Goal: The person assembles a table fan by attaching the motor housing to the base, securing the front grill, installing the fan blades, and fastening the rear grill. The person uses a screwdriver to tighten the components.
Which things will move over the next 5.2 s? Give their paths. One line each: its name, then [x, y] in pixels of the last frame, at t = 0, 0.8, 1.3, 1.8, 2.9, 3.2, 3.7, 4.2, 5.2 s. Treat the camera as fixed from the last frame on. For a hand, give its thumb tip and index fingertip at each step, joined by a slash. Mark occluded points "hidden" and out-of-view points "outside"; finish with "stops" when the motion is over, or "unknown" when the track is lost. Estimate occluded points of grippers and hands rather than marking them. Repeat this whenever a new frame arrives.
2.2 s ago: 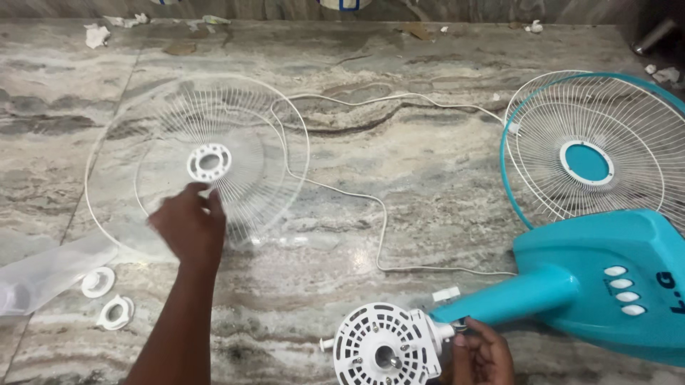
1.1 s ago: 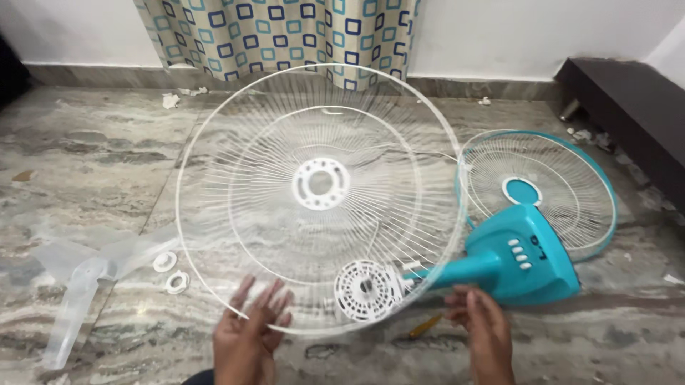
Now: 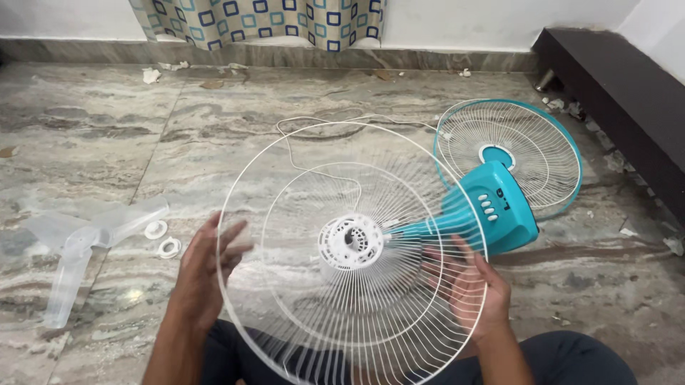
white wire rear fan grill: [353, 243] [363, 232] [343, 237] [342, 239] [341, 241] [345, 240] [343, 249] [346, 240] [348, 243]
left hand: [218, 235]/[225, 222] [262, 314]/[228, 251] [247, 322]/[215, 269] [251, 324]/[219, 273] [255, 317]/[222, 273] [260, 309]/[224, 268] [250, 275]/[213, 260] [254, 269]/[219, 242] [249, 273]/[216, 238]
right hand: [481, 254]/[451, 238] [498, 269]/[469, 257] [464, 265]/[459, 239] [460, 264]/[456, 241] [456, 259]/[452, 237] [457, 257]/[454, 235] [457, 239]/[455, 221] [461, 237]/[453, 220] [459, 247]/[453, 227]

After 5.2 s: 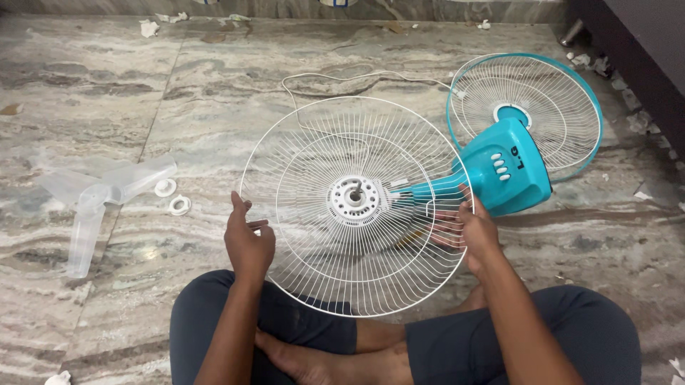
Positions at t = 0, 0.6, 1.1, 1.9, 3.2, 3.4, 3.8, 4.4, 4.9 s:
left hand: [263, 226]/[232, 192] [258, 227]/[234, 191] [282, 214]/[241, 174] [350, 239]/[332, 189] [330, 202]/[329, 198] [332, 202]/[329, 195] [330, 202]/[327, 199] [330, 201]/[327, 197] [322, 190]/[317, 177]
right hand: [462, 205]/[458, 187] [464, 209]/[458, 193] [452, 206]/[490, 191] [363, 237]/[370, 187] [364, 204]/[367, 194] [362, 200]/[364, 190] [369, 205]/[371, 192] [412, 185]/[413, 177] [361, 201]/[362, 184]

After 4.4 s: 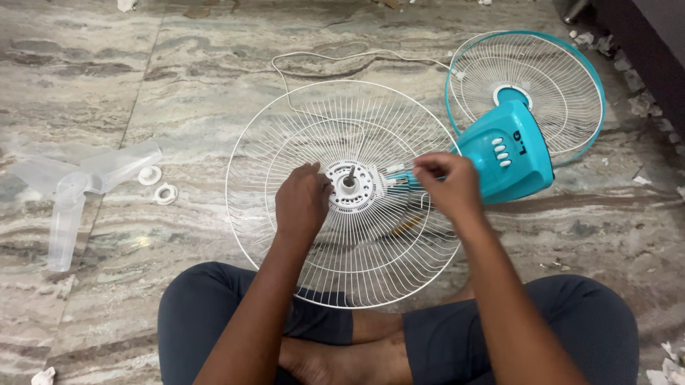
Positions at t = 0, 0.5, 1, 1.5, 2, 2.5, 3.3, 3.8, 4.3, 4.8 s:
white plastic ring lock nut: [165, 194] [165, 194] [165, 194] [165, 194] [165, 194] [165, 194] [165, 194] [165, 194] [165, 194] [178, 188]
left hand: [329, 188]/[326, 183] [321, 176]/[315, 162] [242, 148]/[232, 138] [323, 184]/[321, 177] [330, 186]/[327, 184] [328, 181]/[326, 182] [327, 183]/[326, 186] [330, 186]/[328, 181] [226, 147]/[223, 147] [187, 187]/[174, 171]
right hand: [416, 170]/[416, 161] [362, 187]/[362, 169] [360, 172]/[361, 154] [370, 194]/[372, 176] [367, 196]/[372, 179] [364, 195]/[369, 177] [364, 197]/[374, 179] [363, 191]/[370, 174] [351, 176]/[355, 159] [325, 178]/[323, 162]

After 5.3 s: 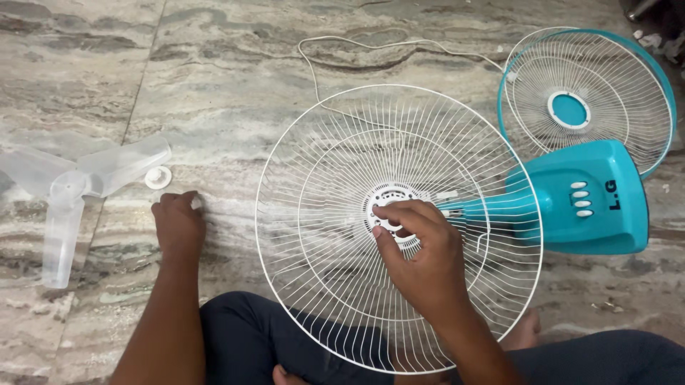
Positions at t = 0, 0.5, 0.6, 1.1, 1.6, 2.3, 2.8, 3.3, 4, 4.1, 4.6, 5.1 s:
white plastic ring lock nut: [195, 202] [281, 123] [321, 137] [403, 194] [395, 202] [394, 204] [392, 205] [393, 207] stops
left hand: [195, 208]/[193, 194] [278, 132]/[279, 101] [325, 143]/[325, 109] [401, 210]/[404, 165] [393, 218]/[389, 172] [395, 222]/[385, 169] [397, 222]/[383, 171] [381, 216]/[390, 174] [381, 222]/[388, 171] [376, 222]/[390, 171] [365, 218]/[379, 174] [365, 230]/[383, 178]
right hand: [377, 230]/[377, 209] [417, 216]/[418, 198] [418, 219]/[419, 201] [414, 216]/[417, 182] [402, 215]/[404, 194] [401, 216]/[403, 197] [402, 217]/[403, 200] [393, 223]/[408, 174] [402, 215]/[413, 182] [410, 216]/[416, 177] [415, 218]/[414, 175] [424, 217]/[417, 173]

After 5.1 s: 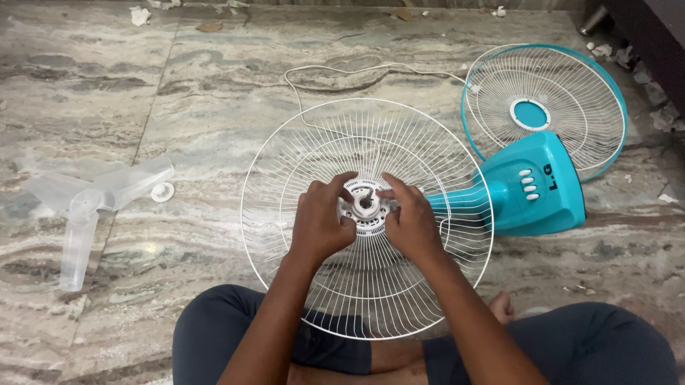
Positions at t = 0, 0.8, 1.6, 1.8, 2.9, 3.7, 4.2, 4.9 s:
left hand: [341, 222]/[354, 175] [341, 220]/[354, 180] [347, 223]/[353, 180] [346, 225]/[353, 184] [350, 210]/[354, 178] [349, 210]/[350, 175] [365, 219]/[360, 177] [351, 207]/[354, 184]
right hand: [395, 209]/[385, 170] [397, 208]/[385, 173] [400, 209]/[389, 176] [395, 214]/[384, 179] [391, 213]/[384, 170] [392, 210]/[385, 167] [389, 211]/[381, 181] [358, 224]/[375, 177]

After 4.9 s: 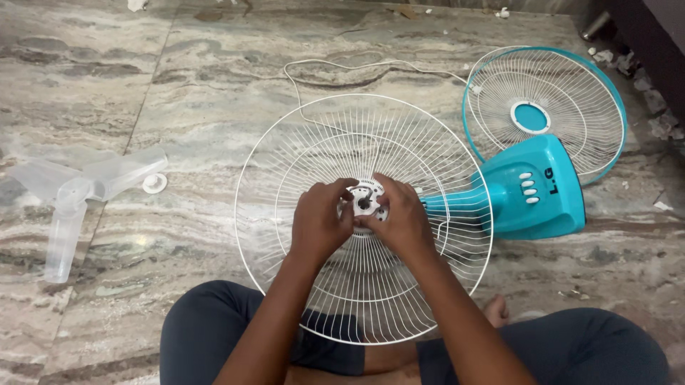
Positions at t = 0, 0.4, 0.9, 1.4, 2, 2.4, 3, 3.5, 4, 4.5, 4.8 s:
left hand: [351, 205]/[354, 183] [348, 206]/[353, 178] [347, 196]/[354, 179] [354, 213]/[362, 177] [361, 216]/[352, 183] [356, 214]/[362, 176] [343, 206]/[343, 183] [357, 218]/[349, 176] [356, 216]/[359, 177] [346, 203]/[362, 177] [345, 205]/[344, 193]
right hand: [357, 223]/[375, 175] [366, 218]/[376, 180] [357, 217]/[370, 175] [370, 214]/[380, 186] [369, 211]/[370, 165] [366, 210]/[380, 184] [369, 211]/[380, 169] [361, 214]/[376, 171] [368, 209]/[379, 186] [370, 218]/[376, 197] [379, 211]/[371, 163]

